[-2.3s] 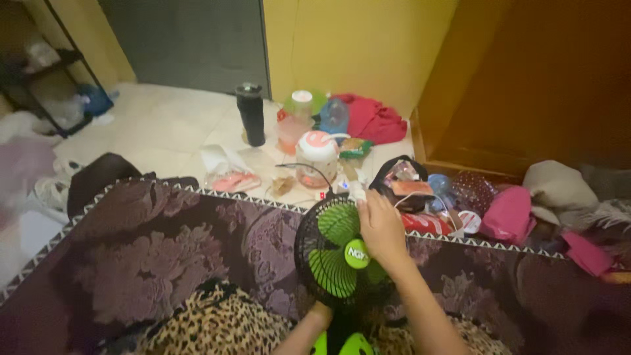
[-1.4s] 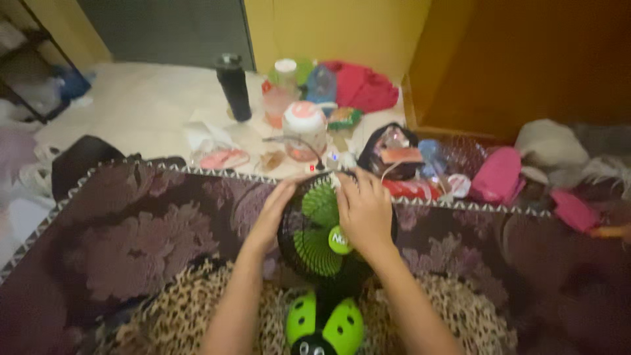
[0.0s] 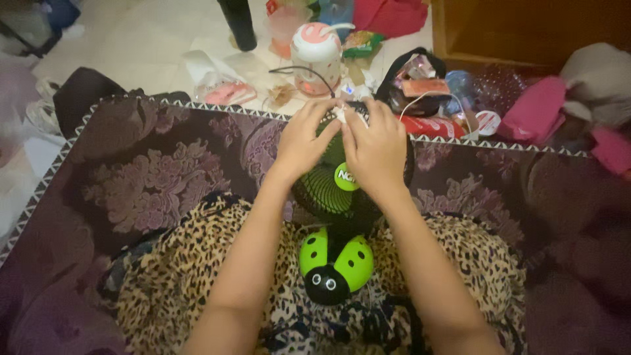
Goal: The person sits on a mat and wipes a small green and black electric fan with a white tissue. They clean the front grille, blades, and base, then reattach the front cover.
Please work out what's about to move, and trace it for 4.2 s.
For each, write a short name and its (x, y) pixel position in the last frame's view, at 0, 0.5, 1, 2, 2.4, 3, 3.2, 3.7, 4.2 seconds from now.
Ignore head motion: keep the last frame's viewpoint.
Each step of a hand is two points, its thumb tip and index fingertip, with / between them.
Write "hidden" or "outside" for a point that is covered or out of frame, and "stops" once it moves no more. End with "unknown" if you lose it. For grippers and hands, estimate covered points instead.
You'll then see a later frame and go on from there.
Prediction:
green and black ladybug electric fan: (343, 192) (343, 190) (342, 188) (349, 190) (354, 200) stops
crumpled white tissue: (341, 113) (345, 114) (340, 123) (339, 191) (376, 115) (361, 111) (356, 109) (397, 137) (398, 119)
left hand: (339, 123)/(338, 101) (343, 124)/(340, 100) (330, 115)/(328, 101) (327, 116)/(331, 110) (330, 122)/(347, 116) (312, 126)/(346, 119) (293, 126)/(337, 115) (318, 126)/(332, 122) (331, 137)/(323, 126)
right hand: (344, 126)/(346, 103) (348, 126)/(349, 106) (348, 140)/(344, 116) (346, 211)/(329, 194) (379, 142)/(370, 125) (402, 135)/(401, 111) (341, 133)/(343, 118) (407, 149)/(413, 131) (406, 136)/(410, 129)

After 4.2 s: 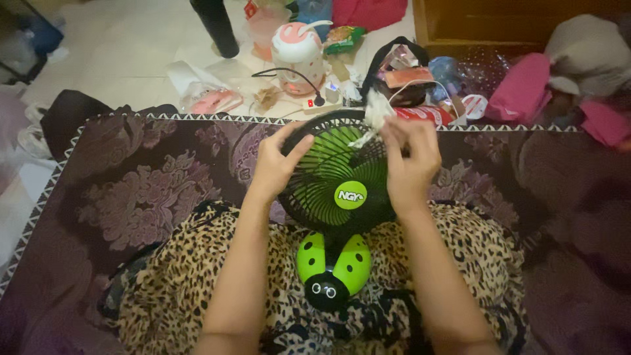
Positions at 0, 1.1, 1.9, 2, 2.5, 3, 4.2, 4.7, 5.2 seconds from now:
green and black ladybug electric fan: (340, 197) (334, 197) (345, 198) (350, 200) (371, 186) (363, 200) (343, 197) (393, 248) (395, 225)
crumpled white tissue: (375, 116) (346, 227) (337, 140) (368, 116) (425, 112) (430, 172) (403, 149) (379, 218) (436, 178)
left hand: (311, 139)/(305, 128) (282, 130)/(290, 127) (316, 141)/(331, 121) (330, 141)/(341, 119) (347, 180)/(354, 166) (341, 184)/(324, 148) (368, 216)/(318, 171) (415, 291)/(414, 250) (413, 247)/(389, 187)
right hand: (384, 133)/(387, 126) (360, 229)/(365, 228) (356, 158)/(338, 146) (383, 125)/(371, 109) (432, 111)/(416, 108) (440, 170)/(419, 162) (417, 150)/(408, 129) (385, 212)/(371, 210) (459, 169)/(445, 163)

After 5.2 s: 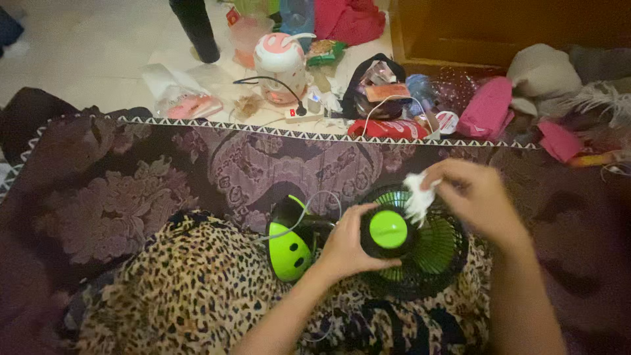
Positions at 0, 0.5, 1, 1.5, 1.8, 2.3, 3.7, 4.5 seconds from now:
green and black ladybug electric fan: (380, 242) (375, 240) (372, 239) (372, 235) (369, 230) (368, 230) (369, 220) (374, 229)
crumpled white tissue: (418, 197) (380, 233) (359, 203) (407, 210) (397, 229) (402, 230) (331, 209) (387, 184)
left hand: (396, 263)/(373, 204) (390, 249)/(367, 199) (373, 224)/(364, 198) (390, 239)/(362, 194) (387, 233)/(356, 191) (381, 221)/(356, 188) (318, 175)/(343, 180) (336, 194)/(349, 189)
right hand: (439, 189)/(426, 183) (394, 225)/(383, 225) (354, 234)/(347, 223) (415, 212)/(408, 192) (393, 255)/(406, 220) (398, 248)/(400, 225) (338, 213)/(336, 195) (398, 182)/(391, 187)

